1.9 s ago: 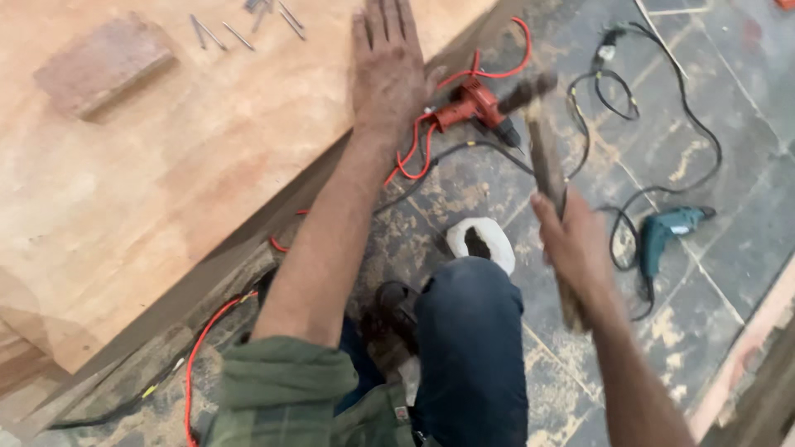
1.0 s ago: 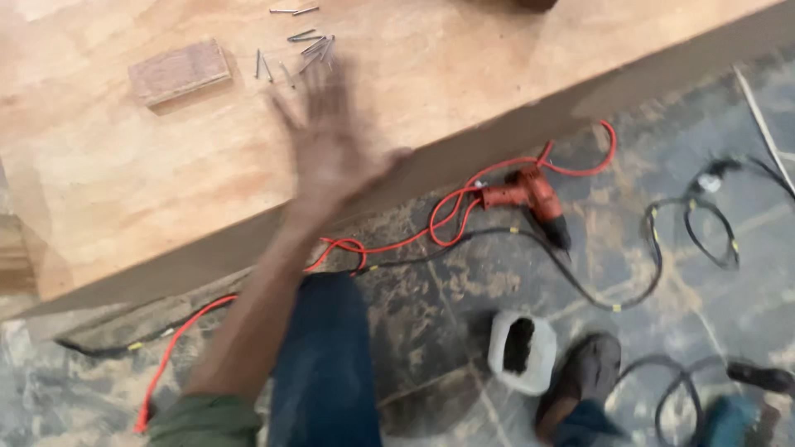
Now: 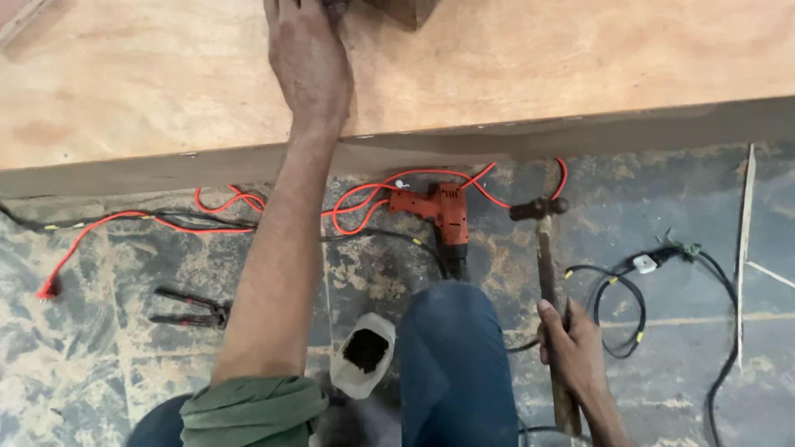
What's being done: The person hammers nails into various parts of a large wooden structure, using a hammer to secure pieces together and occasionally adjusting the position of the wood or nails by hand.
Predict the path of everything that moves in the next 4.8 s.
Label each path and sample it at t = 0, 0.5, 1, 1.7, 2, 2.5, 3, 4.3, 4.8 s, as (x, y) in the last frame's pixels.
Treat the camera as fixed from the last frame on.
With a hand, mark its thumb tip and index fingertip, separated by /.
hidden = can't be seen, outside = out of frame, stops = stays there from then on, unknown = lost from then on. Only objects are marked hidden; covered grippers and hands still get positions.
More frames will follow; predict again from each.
ball-peen hammer with wooden handle: (551, 298) (598, 313) (643, 308) (630, 318) (650, 288) (609, 262) (533, 167) (573, 156) (553, 177)
steel nail: hidden hidden hidden (390, 111) (403, 106) (403, 104) (410, 107) (407, 113) (407, 113)
left hand: (329, 12)/outside (333, 15)/outside (294, 14)/(304, 8) (392, 114)/(391, 101) (402, 109)/(400, 99) (400, 107)/(399, 97) (401, 111)/(400, 100) (393, 132)/(369, 81) (376, 131)/(374, 82)
right hand: (543, 303)/(545, 319) (588, 321)/(586, 334) (619, 359)/(615, 333) (622, 366)/(615, 341) (646, 326)/(639, 316) (611, 306)/(599, 290) (525, 220)/(563, 209) (569, 223)/(592, 218) (566, 193)/(569, 179)

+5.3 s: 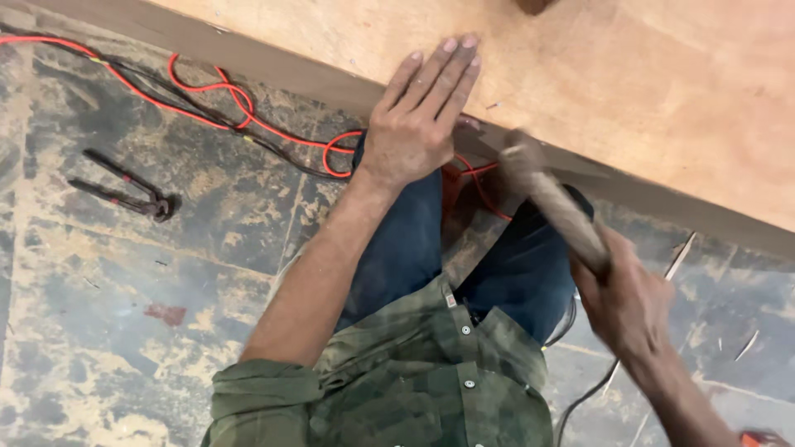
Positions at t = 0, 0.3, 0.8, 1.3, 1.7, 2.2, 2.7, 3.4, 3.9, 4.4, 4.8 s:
ball-peen hammer with wooden handle: (571, 223) (667, 190) (577, 197) (777, 273) (717, 232) (623, 284) (623, 363) (620, 386) (611, 371) (778, 331) (770, 307)
left hand: (447, 105)/(473, 53) (454, 106)/(471, 56) (449, 111)/(468, 61) (465, 115)/(473, 62) (467, 120)/(474, 68) (417, 43)/(445, 14) (490, 32)/(501, 21) (637, 157)/(650, 146) (632, 161)/(656, 152) (626, 152)/(625, 128) (624, 157)/(628, 126)
right hand: (585, 257)/(615, 232) (592, 235)/(607, 243) (592, 260)/(612, 258) (640, 284)/(645, 271) (599, 266)/(619, 260) (599, 293)/(607, 308) (610, 360)/(603, 375) (607, 382)/(597, 389) (603, 370)/(594, 379) (721, 377)/(714, 374) (707, 322)/(710, 328)

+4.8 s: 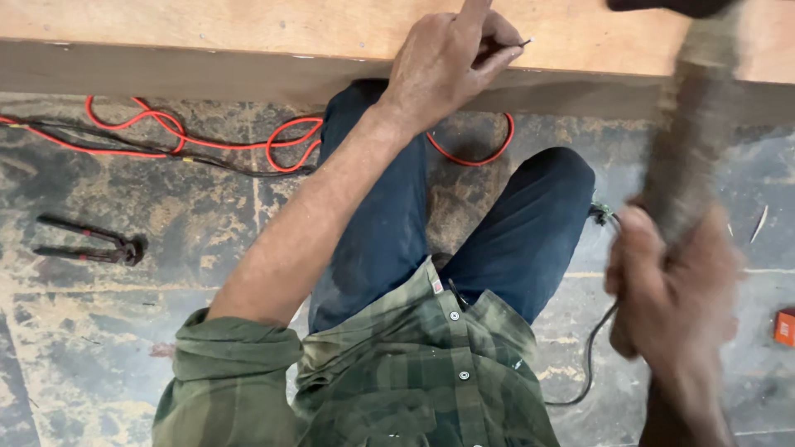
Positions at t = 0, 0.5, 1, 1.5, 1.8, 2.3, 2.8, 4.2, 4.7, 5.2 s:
ball-peen hammer with wooden handle: (683, 155) (620, 160) (625, 167) (583, 215) (601, 168) (586, 206) (619, 167) outside (749, 149) (589, 150)
steel nail: (524, 43) (526, 45) (528, 42) (510, 54) (510, 54) (510, 54) (510, 54) (510, 54) (510, 54) hidden
left hand: (514, 49)/(505, 12) (515, 53)/outside (515, 50)/outside (477, 62)/outside (481, 60)/outside (476, 55)/outside (475, 53)/outside (475, 61)/outside unknown
right hand: (625, 193)/(635, 199) (611, 195)/(628, 215) (610, 201)/(625, 218) (576, 223)/(594, 184) (592, 184)/(610, 163) (592, 210)/(613, 185) (615, 185)/(634, 155) (750, 219)/(718, 201) (651, 192)/(659, 183) (585, 178)/(616, 174)

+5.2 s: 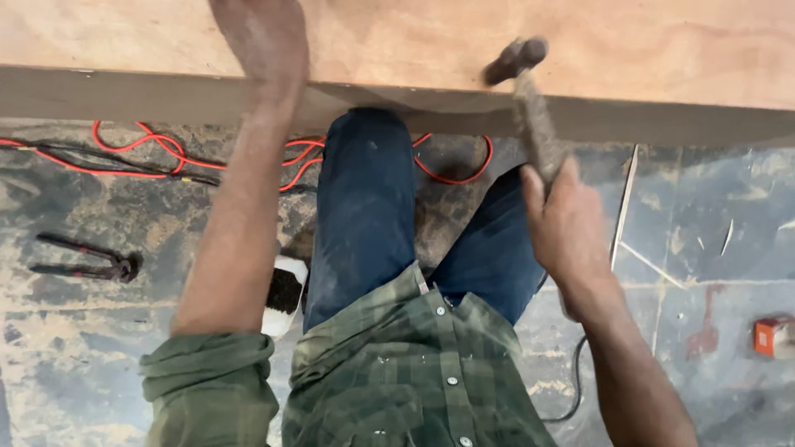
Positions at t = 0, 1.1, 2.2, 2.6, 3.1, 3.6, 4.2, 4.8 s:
ball-peen hammer with wooden handle: (544, 161) (569, 214) (571, 316) (573, 317) (613, 300) (632, 279) (672, 188) (761, 193)
steel nail: hidden (468, 21) (606, 73) (612, 78) (608, 76) (605, 78) stops
right hand: (541, 184)/(569, 183) (559, 211)/(571, 232) (567, 301)/(553, 312) (568, 303)/(555, 315) (601, 298)/(590, 305) (617, 284)/(608, 285) (653, 193)/(663, 205) (676, 192)/(694, 192)

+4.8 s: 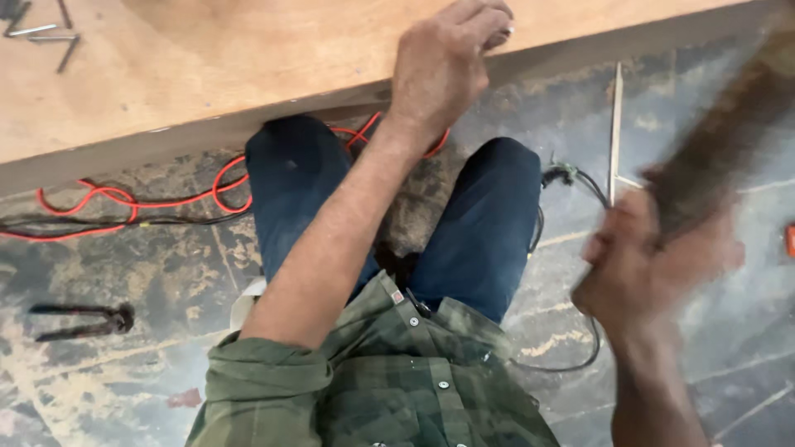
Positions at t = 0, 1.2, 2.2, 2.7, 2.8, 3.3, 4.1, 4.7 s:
ball-peen hammer with wooden handle: (708, 155) (678, 144) (647, 138) (602, 158) outside (584, 143) (520, 256) (513, 273)
steel nail: (509, 30) (499, 43) (499, 43) (499, 43) (499, 43) hidden hidden hidden
left hand: (496, 37)/(504, 29) (471, 60)/outside (476, 63)/outside (450, 50)/outside (453, 51)/outside (420, 63)/outside outside outside
right hand: (603, 171)/(631, 161) (636, 180)/(659, 184) (616, 172)/(654, 150) (583, 180)/(612, 182) (628, 182)/(640, 179) (566, 181)/(604, 182) (514, 286)/(526, 296) (508, 291)/(507, 302)

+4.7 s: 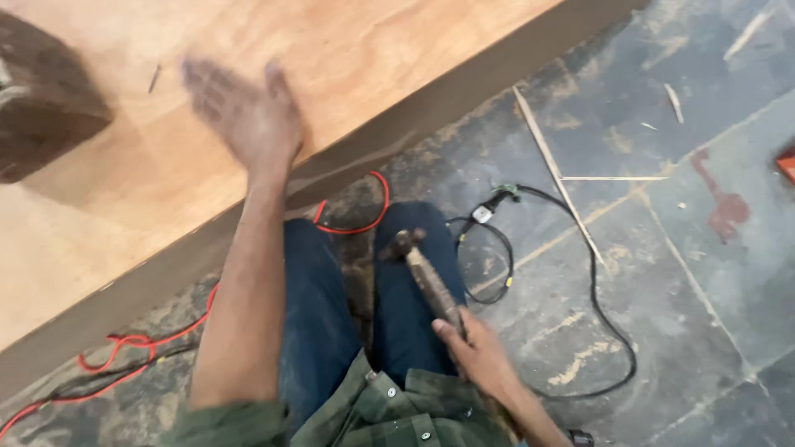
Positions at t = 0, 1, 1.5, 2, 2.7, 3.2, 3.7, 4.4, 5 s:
ball-peen hammer with wooden handle: (441, 304) (523, 141) (650, 257) (575, 302) (549, 202) (491, 131) (563, 86) (563, 157) (630, 52)
left hand: (274, 71)/(197, 65) outside (379, 2)/outside (406, 58)/(409, 39) (411, 68)/(417, 37) (416, 69)/(399, 38) (413, 75)/(396, 24) (420, 80)/(382, 40) (405, 89)/(382, 37)
right hand: (438, 324)/(447, 334) (519, 177)/(510, 154) (609, 293)/(620, 258) (556, 335)/(554, 308) (521, 246)/(530, 231) (484, 148)/(509, 152) (512, 134)/(529, 133) (558, 197)/(565, 203) (589, 96)/(597, 92)

